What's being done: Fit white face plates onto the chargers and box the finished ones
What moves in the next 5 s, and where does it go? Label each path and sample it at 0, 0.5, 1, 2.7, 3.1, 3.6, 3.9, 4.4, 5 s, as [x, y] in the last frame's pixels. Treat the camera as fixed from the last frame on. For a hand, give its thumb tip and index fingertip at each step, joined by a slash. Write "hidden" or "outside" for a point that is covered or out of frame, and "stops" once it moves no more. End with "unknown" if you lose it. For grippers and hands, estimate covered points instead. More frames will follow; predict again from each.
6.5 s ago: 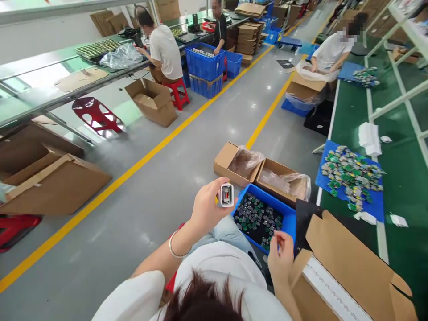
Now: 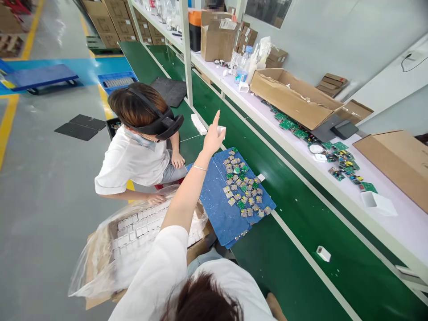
white charger shell: hidden [210, 172] [228, 204] outside outside hidden hidden hidden hidden

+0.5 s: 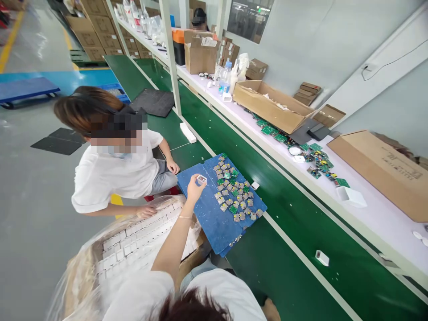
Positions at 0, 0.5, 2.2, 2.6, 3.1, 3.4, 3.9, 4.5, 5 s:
white charger shell: [201, 180] [219, 210] outside outside hidden hidden hidden hidden hidden
left hand: [205, 182]/[201, 176] [223, 216]/[218, 205] outside outside unknown

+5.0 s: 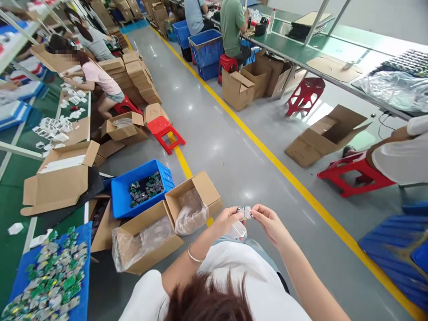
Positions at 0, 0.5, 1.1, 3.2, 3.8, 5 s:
white charger shell: [238, 230] [228, 136] [144, 99] hidden [58, 135] [75, 142]
small circuit board: [245, 212] [229, 120] [146, 85] hidden hidden hidden
left hand: [245, 215]/[244, 220] [229, 120]/[232, 130] [125, 91]/[139, 97] unknown
right hand: [251, 211]/[254, 218] [232, 114]/[236, 124] [144, 80]/[152, 86] [53, 130]/[63, 133] [86, 137]/[90, 138] unknown

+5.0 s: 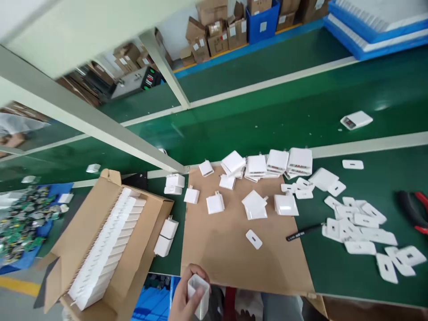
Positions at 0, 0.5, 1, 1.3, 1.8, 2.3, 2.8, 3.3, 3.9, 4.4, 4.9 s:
white charger shell: [198, 295] [199, 249] [208, 242] [211, 236] stops
white charger with circuit board: [163, 152] [163, 152] [163, 152] [163, 152] [184, 147] [205, 141] [225, 174] [243, 221] [250, 222] [247, 219] [252, 220]
white face plate: [253, 239] [253, 239] [253, 239] [253, 239] [253, 239] [252, 236] [259, 251] outside outside [221, 295] [235, 270]
left hand: [202, 298]/[205, 287] [200, 243]/[199, 239] [211, 251]/[198, 236] [219, 245]/[206, 231] [192, 160]/[185, 145] [196, 150]/[195, 139] [184, 300]/[161, 305] outside outside [210, 303]/[223, 284] [227, 281]/[235, 266]

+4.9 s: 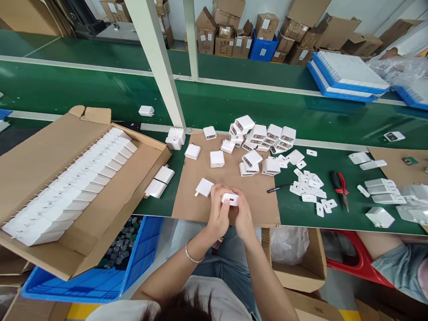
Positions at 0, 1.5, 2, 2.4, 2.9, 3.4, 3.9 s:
white charger with circuit board: [229, 199] [233, 193] [233, 194] [231, 196] [234, 197] [227, 197] [207, 163]
left hand: [226, 200]/[232, 194] [234, 201]/[234, 191] [229, 201]/[233, 190] [229, 199]/[232, 191] [226, 197]/[232, 186] [232, 207]/[228, 190] [211, 168]/[206, 152]
right hand: [239, 196]/[227, 190] [240, 197]/[236, 195] [233, 206]/[236, 194] [235, 203]/[234, 196] [232, 208]/[239, 194] [227, 208]/[231, 194] [232, 200]/[237, 185]

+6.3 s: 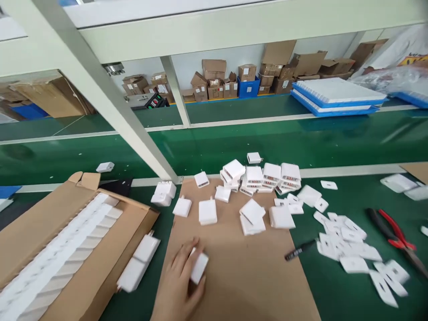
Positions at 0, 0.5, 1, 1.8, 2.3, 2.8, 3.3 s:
white charger shell: [198, 266] [192, 264] [187, 262] [198, 262] [146, 257] [161, 216] [174, 201]

